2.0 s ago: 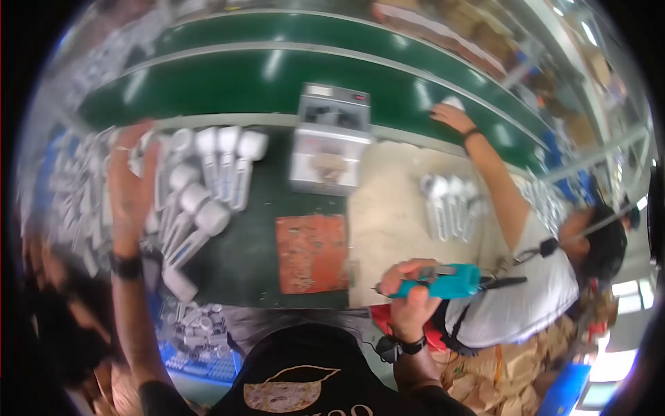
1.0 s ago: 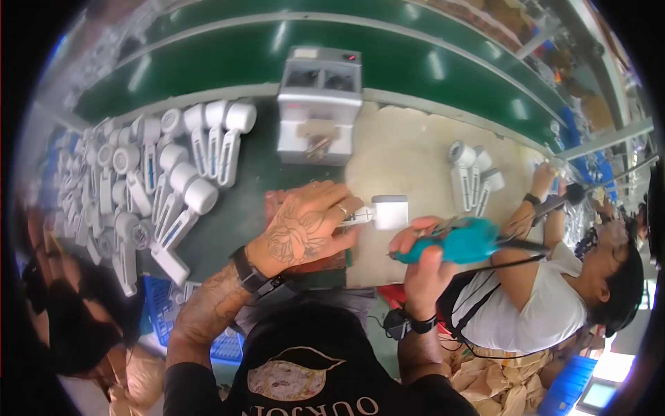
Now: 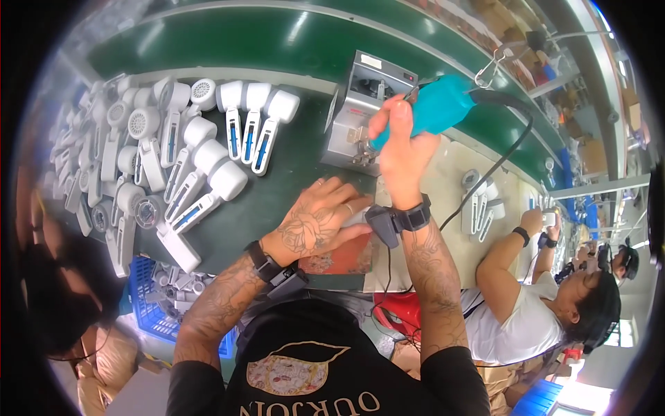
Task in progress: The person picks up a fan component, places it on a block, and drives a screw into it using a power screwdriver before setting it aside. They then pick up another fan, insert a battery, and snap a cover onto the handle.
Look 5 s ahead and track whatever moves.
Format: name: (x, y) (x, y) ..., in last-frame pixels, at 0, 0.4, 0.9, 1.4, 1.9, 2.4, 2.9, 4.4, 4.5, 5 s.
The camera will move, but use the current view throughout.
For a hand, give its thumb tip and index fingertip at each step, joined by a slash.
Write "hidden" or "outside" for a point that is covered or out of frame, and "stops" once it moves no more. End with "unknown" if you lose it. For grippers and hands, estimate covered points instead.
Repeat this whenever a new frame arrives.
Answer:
teal electric screwdriver: (428, 112) (453, 164) (445, 186) (440, 169) (426, 117) (454, 210) (445, 208) (455, 275) (456, 280) (470, 285)
white handheld fan: (470, 196) (470, 196) (470, 196) (470, 196) (470, 196) (470, 196) (470, 196) (470, 196) (470, 196) (455, 185)
left hand: (361, 230)/(371, 201) (361, 229)/(371, 200) (362, 230)/(366, 203) (363, 226)/(365, 201) (355, 223)/(369, 202) (354, 221)/(367, 199) (354, 221)/(367, 197) (389, 166)/(395, 149) (444, 202)/(438, 189) (450, 194)/(439, 181)
right hand: (403, 100)/(388, 103) (417, 150)/(400, 147) (415, 175)/(397, 173) (411, 159)/(396, 163) (395, 109)/(384, 114) (421, 211)/(404, 189) (407, 210)/(396, 201) (431, 278)/(422, 249) (433, 284)/(427, 255) (455, 292)/(447, 258)

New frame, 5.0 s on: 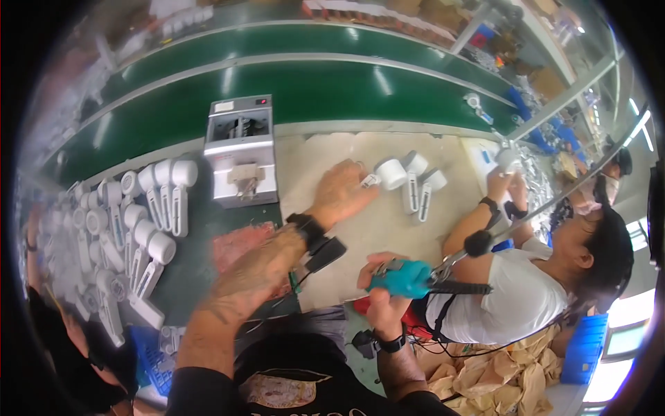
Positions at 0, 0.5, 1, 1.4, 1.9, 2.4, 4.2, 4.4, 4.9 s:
teal electric screwdriver: (402, 279) (375, 213) (261, 131) (308, 169) (300, 189) (303, 164) (325, 215) (374, 241) (380, 261)
white handheld fan: (376, 179) (273, 243) (264, 247) (272, 240) (268, 242) (269, 241) (269, 251) (287, 269) (52, 238)
left hand: (375, 190)/(361, 182) (272, 250)/(270, 234) (281, 254)/(278, 225) (280, 253)/(275, 223) (278, 253)/(272, 226) (277, 250)/(272, 225) (276, 260)/(275, 234) (280, 283)/(281, 262) (55, 234)/(58, 230)
right hand: (374, 292)/(373, 256) (363, 220)/(328, 194) (233, 138)/(238, 141) (270, 173)/(272, 171) (267, 196)/(273, 195) (266, 165)/(266, 173) (309, 226)/(301, 219) (390, 240)/(349, 224) (395, 257)/(362, 244)

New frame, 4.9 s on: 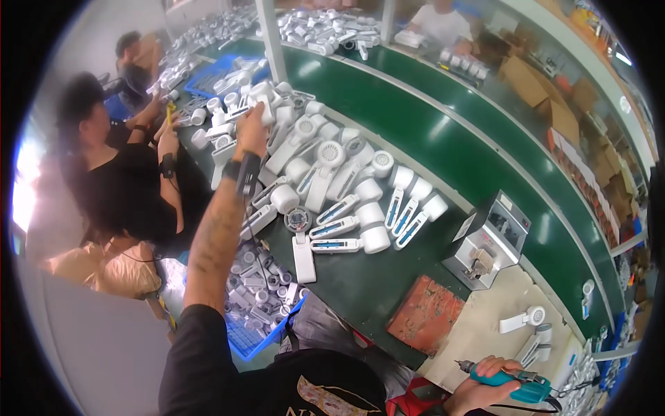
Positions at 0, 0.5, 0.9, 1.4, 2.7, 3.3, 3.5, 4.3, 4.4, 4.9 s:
teal electric screwdriver: (509, 382) (506, 393) (496, 411) (509, 379) (527, 313) (518, 312) (515, 310) (533, 294) (531, 319) (512, 328)
white handheld fan: (524, 319) (524, 319) (524, 320) (482, 329) (458, 318) stops
left hand: (265, 105)/(266, 104) (483, 288)/(498, 274) (519, 324)/(518, 314) (471, 334)/(478, 324) (445, 324)/(462, 304) (445, 327)/(454, 309) (445, 325)/(456, 306) (447, 319)/(462, 305) stops
right hand: (519, 385)/(508, 365) (500, 398)/(494, 372) (485, 411)/(487, 387) (498, 374)/(501, 357) (515, 306)/(504, 291) (502, 303)/(493, 299) (501, 300)/(492, 297) (518, 279)/(506, 274) (521, 307)/(508, 293) (498, 321)/(488, 311)

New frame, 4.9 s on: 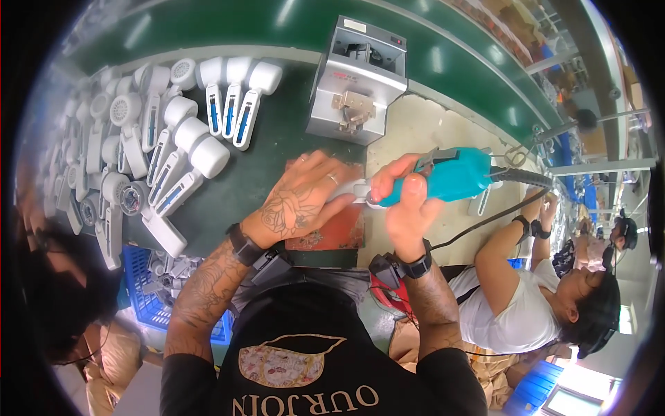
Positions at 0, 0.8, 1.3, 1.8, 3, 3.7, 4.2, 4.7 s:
teal electric screwdriver: (442, 179) (491, 234) (464, 244) (456, 258) (505, 195) (422, 80) (453, 146) (440, 148)
white handheld fan: (356, 191) (153, 99) hidden hidden hidden hidden hidden hidden
white handheld fan: (483, 175) (483, 175) (483, 175) (483, 175) (373, 191) (354, 182) (365, 185) (361, 184)
left hand: (346, 198)/(357, 174) (160, 127)/(144, 95) (77, 94)/(72, 90) (459, 178)/(456, 162) (362, 204)/(364, 184) (352, 198)/(359, 170) (358, 197)/(359, 172) (359, 197)/(359, 172)
right hand: (414, 179)/(393, 166) (527, 248)/(480, 216) (475, 244)/(441, 222) (437, 267)/(419, 235) (494, 192)/(460, 158) (390, 69)/(375, 77) (424, 136)/(405, 130) (411, 141)/(395, 146)

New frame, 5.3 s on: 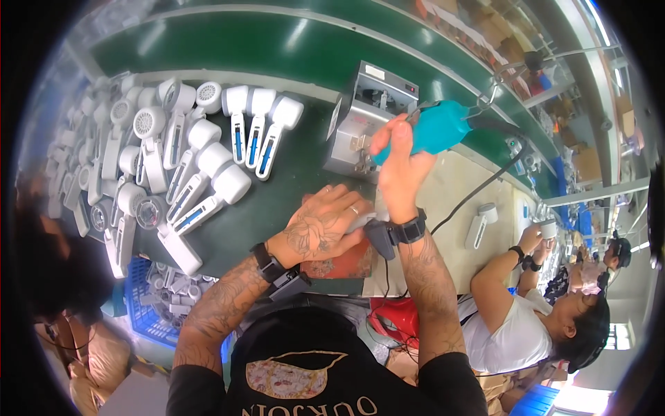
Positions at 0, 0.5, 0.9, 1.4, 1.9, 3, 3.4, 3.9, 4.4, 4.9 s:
teal electric screwdriver: (428, 132) (459, 213) (450, 217) (481, 246) (468, 259) (458, 274) (466, 293) (480, 270) (480, 184) (424, 129)
white handheld fan: (362, 220) (373, 219) (371, 222) (378, 248) (133, 170) hidden hidden hidden hidden hidden
white handheld fan: hidden hidden hidden hidden hidden (455, 200) (455, 200) (421, 217) (373, 241) (358, 227)
left hand: (361, 231)/(366, 208) (361, 227)/(368, 205) (360, 229)/(371, 207) (367, 254)/(381, 234) (160, 182)/(145, 158) (92, 82)/(90, 70) (455, 206)/(445, 189) (413, 225)/(407, 215) (366, 248)/(376, 224) (358, 241)/(367, 211)
right hand: (401, 121)/(390, 121) (434, 211)/(415, 193) (422, 216)/(408, 206) (487, 244)/(464, 224) (472, 254)/(449, 239) (428, 263)/(426, 248) (444, 296)/(436, 271) (477, 283)/(455, 250) (473, 181)/(434, 159) (402, 124)/(385, 127)

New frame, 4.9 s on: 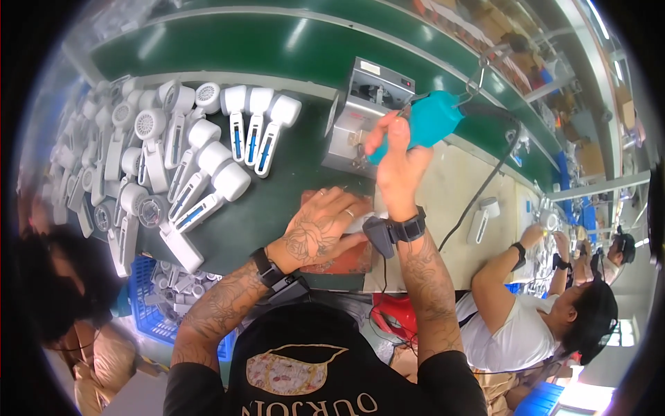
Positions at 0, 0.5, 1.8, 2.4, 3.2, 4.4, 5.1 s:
teal electric screwdriver: (424, 125) (452, 190) (450, 161) (445, 213) (490, 270) (474, 282) (478, 294)
white handheld fan: (359, 224) (371, 225) (367, 222) (368, 222) (340, 220) hidden hidden
white handheld fan: hidden hidden hidden hidden hidden (466, 221) (449, 196)
left hand: (359, 238)/(368, 207) (361, 238)/(369, 208) (359, 227)/(370, 204) (359, 229)/(368, 206) (323, 234)/(321, 207) (188, 108)/(188, 100) (453, 208)/(436, 197)
right hand: (402, 120)/(385, 123) (431, 186)/(409, 175) (428, 155)/(403, 151) (422, 214)/(403, 202) (511, 274)/(484, 251) (460, 277)/(445, 262) (466, 304)/(448, 272)

